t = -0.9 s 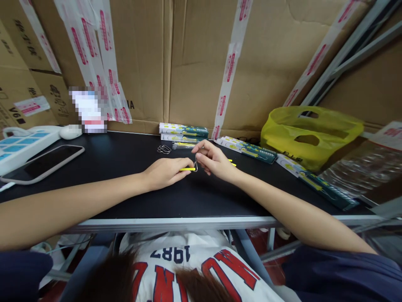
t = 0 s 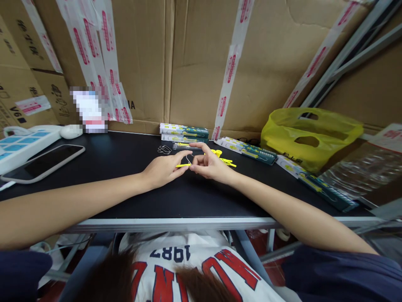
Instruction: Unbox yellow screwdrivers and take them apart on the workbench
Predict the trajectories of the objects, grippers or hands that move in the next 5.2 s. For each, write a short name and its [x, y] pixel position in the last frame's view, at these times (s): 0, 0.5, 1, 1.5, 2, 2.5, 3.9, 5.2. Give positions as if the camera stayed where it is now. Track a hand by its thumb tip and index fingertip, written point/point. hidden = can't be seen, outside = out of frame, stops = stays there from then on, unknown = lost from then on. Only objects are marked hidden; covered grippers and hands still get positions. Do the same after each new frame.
left hand: [186, 167]/[189, 153] [185, 169]/[189, 155] [186, 170]/[189, 157] [185, 167]/[188, 154] [184, 166]/[188, 152] [184, 170]/[191, 155] [185, 166]/[181, 168] [185, 166]/[181, 167]
right hand: [188, 167]/[189, 149] [187, 171]/[194, 183] [187, 174]/[193, 185] [186, 169]/[192, 182] [186, 165]/[193, 179] [186, 171]/[195, 176] stops

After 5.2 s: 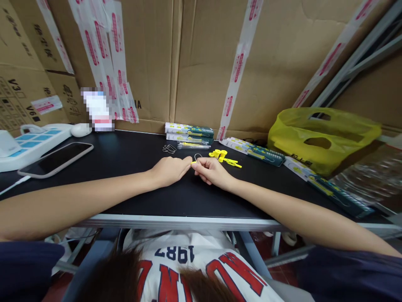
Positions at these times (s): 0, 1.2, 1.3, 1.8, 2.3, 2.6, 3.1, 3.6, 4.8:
yellow screwdriver: [192, 164] [191, 172] [190, 173] [188, 170] [182, 168] [187, 157] [190, 152] [188, 158] [189, 160]
metal wire clip: [198, 158] [177, 154] [171, 151] [168, 151] hidden hidden hidden hidden hidden
small yellow ring nut: hidden hidden hidden hidden hidden [181, 156] [184, 152] [191, 158] [203, 154]
left hand: [190, 166]/[185, 166] [190, 176]/[184, 175] [190, 176]/[184, 176] [189, 175]/[185, 175] [187, 171]/[185, 172] [186, 163]/[189, 150] [180, 154]/[183, 152] [185, 161]/[187, 158] [187, 163]/[187, 162]
right hand: [189, 166]/[199, 174] [176, 155]/[187, 158] [171, 153]/[181, 154] [168, 151]/[176, 150] [188, 168]/[196, 173] [194, 156]/[203, 161] [200, 150]/[206, 157] [198, 153]/[204, 160] [200, 156]/[204, 153]

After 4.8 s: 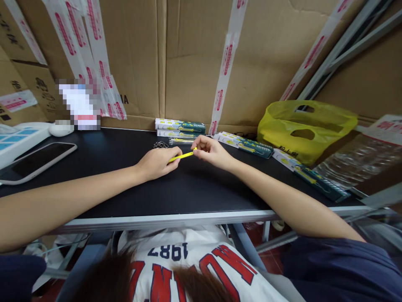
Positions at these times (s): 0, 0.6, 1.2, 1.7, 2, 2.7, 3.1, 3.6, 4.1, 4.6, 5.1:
yellow screwdriver: [180, 157] [180, 159] [179, 160] [187, 150] [179, 144] stops
small yellow ring nut: [195, 150] [210, 150] [223, 150] hidden hidden hidden hidden hidden hidden hidden hidden
long green and white box: [180, 124] [180, 124] [180, 124] [180, 124] [180, 124] [180, 124] [178, 124] [172, 114] [187, 142] [191, 141] [193, 144]
left hand: [178, 160]/[179, 158] [178, 162]/[179, 160] [180, 163]/[182, 160] [182, 163]/[183, 161] [184, 172]/[181, 174] [183, 172]/[186, 171] [182, 171]/[187, 165] [191, 212]/[205, 186] [183, 159]/[179, 159] [165, 138]/[166, 132] [169, 149]/[167, 142]
right hand: [192, 152]/[195, 149] [225, 149]/[226, 146] [212, 141]/[215, 143] [193, 151]/[195, 151] [189, 146]/[191, 144] [184, 128]/[184, 121] [188, 130]/[186, 124] [188, 122]/[183, 115] [205, 150]/[200, 139] [208, 150]/[203, 137] [209, 150]/[204, 136]

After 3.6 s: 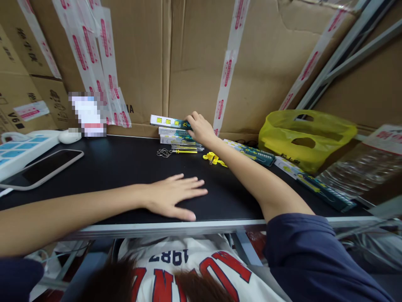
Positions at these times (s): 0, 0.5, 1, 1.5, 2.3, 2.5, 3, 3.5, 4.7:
long green and white box: [176, 123] [190, 150] [194, 149] [196, 152] [197, 153] [197, 153] [200, 151] [200, 147] [196, 154]
left hand: [195, 220]/[208, 193] [186, 167]/[182, 167] [169, 146]/[170, 140] [173, 157]/[170, 150] [167, 157]/[171, 150] [167, 157]/[169, 151] [168, 159]/[173, 159] [172, 149]/[175, 146] [179, 162]/[184, 158]
right hand: [190, 131]/[186, 124] [207, 157]/[203, 148] [210, 158]/[205, 145] [211, 157]/[206, 144] [212, 157]/[205, 146] [211, 157]/[205, 146] [213, 155]/[206, 143] [211, 154]/[206, 143] [211, 159]/[203, 145]

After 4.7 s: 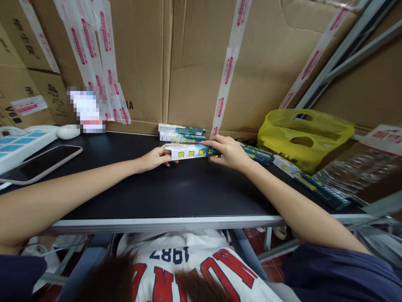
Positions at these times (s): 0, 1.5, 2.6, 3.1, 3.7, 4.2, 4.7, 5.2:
long green and white box: [195, 151] [195, 149] [199, 148] [202, 144] [213, 137] [214, 135] [240, 132] [237, 146]
yellow screwdriver: hidden hidden hidden [174, 154] [182, 150] [181, 147] [186, 142] [188, 146]
left hand: [178, 159]/[183, 155] [176, 160]/[177, 157] [177, 163]/[175, 158] [177, 161]/[171, 160] [175, 151]/[171, 158] [176, 151]/[172, 153] [172, 145]/[168, 152] [175, 147]/[170, 155]
right hand: [210, 156]/[202, 142] [213, 151]/[205, 138] [214, 149]/[208, 137] [217, 146]/[211, 134] [227, 138]/[221, 128] [229, 137]/[224, 126] [246, 142]/[250, 137] [242, 152]/[243, 145]

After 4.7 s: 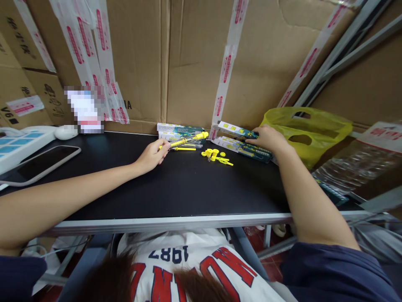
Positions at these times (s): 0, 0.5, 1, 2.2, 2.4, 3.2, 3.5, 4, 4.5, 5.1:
long green and white box: [239, 131] [236, 145] [237, 147] stops
yellow screwdriver: [185, 141] [187, 145] [188, 147] [188, 152] [188, 152] [183, 163] stops
left hand: [171, 145]/[167, 152] [174, 147]/[169, 154] [174, 148]/[170, 155] [176, 150]/[171, 157] [176, 151]/[171, 158] [184, 174]/[190, 157] [182, 170]/[187, 163] [181, 168]/[183, 159] [180, 169]/[182, 162] [179, 170]/[183, 163]
right hand: [245, 140]/[249, 136] [242, 151]/[242, 144] [240, 154]/[242, 148] [230, 147]/[232, 144] [216, 145]/[215, 149] [195, 160]/[205, 164] [192, 167]/[200, 168] [195, 159]/[202, 168] [194, 165]/[198, 167] [193, 166]/[198, 172]

